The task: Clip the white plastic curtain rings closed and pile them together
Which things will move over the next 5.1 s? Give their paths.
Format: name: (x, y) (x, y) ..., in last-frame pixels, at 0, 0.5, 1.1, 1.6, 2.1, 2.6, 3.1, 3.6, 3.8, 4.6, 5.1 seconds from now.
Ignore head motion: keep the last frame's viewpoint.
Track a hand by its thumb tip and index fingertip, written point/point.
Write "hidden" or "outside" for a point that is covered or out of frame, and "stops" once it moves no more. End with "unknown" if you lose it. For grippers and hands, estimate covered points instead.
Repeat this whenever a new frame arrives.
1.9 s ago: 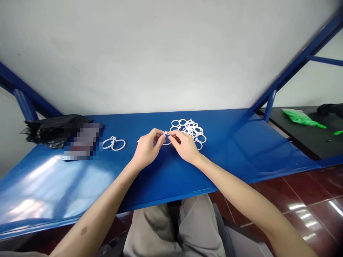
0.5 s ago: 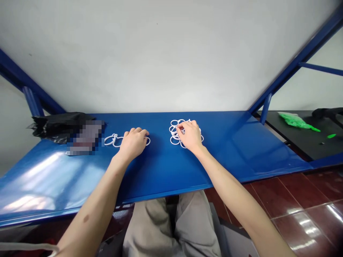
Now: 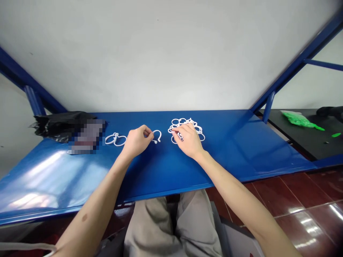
white plastic curtain ring: (156, 136) (167, 134) (166, 136) (166, 139) (192, 127) hidden hidden hidden hidden hidden hidden
white plastic curtain ring: (121, 141) (121, 141) (121, 141) (121, 141) (134, 138) (147, 135) (168, 136) (167, 136) (167, 139) (195, 127) hidden
white plastic curtain ring: (110, 139) (110, 139) (110, 139) (110, 139) (110, 139) (110, 139) (110, 139) (110, 139) (110, 139) (129, 138) (138, 138)
left hand: (152, 134)/(151, 136) (163, 134)/(166, 133) (168, 131)/(168, 131) (167, 135)/(168, 136) (140, 133)/(138, 130) (149, 135)/(150, 132) (171, 140)/(168, 140) (166, 131)/(166, 136) (165, 135)/(165, 139) (131, 131)/(130, 129) (137, 134)/(134, 134)
right hand: (174, 133)/(170, 131) (169, 135)/(167, 131) (171, 135)/(169, 133) (169, 138)/(166, 140) (188, 122)/(187, 121) (174, 132)/(171, 131) (171, 134)/(171, 131) (170, 135)/(167, 133) (170, 138)/(165, 139) (190, 124)/(190, 125) (181, 127)/(180, 128)

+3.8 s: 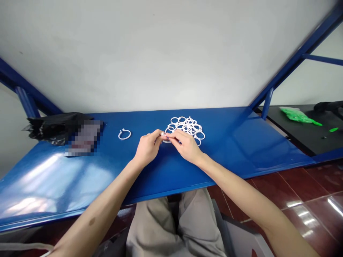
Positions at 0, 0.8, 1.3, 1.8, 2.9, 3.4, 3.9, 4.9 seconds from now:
white plastic curtain ring: (167, 138) (195, 125) hidden hidden hidden hidden hidden hidden
white plastic curtain ring: (125, 134) (133, 137) (136, 138) (169, 138) (171, 138) (171, 138) (171, 140) (189, 125)
left hand: (164, 135)/(165, 138) (129, 131)/(128, 129) (135, 134)/(133, 135) (166, 133)/(164, 134) (167, 134)/(164, 137) (167, 133)/(164, 136) (167, 137)/(165, 139) (156, 135)/(154, 131)
right hand: (169, 138)/(164, 139) (189, 123)/(189, 124) (180, 126)/(179, 127) (171, 134)/(168, 133) (171, 134)/(167, 134) (172, 134)/(167, 134) (170, 138)/(167, 139) (184, 121)/(183, 121)

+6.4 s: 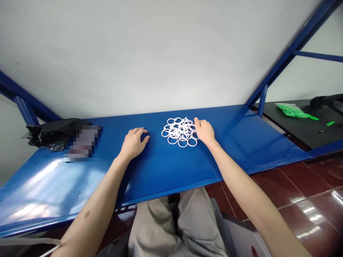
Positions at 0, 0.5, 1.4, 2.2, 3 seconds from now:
right hand: (195, 117)/(194, 127) (195, 117)/(194, 128) (195, 118)/(194, 127) (189, 120)/(188, 121) (175, 143)/(179, 144)

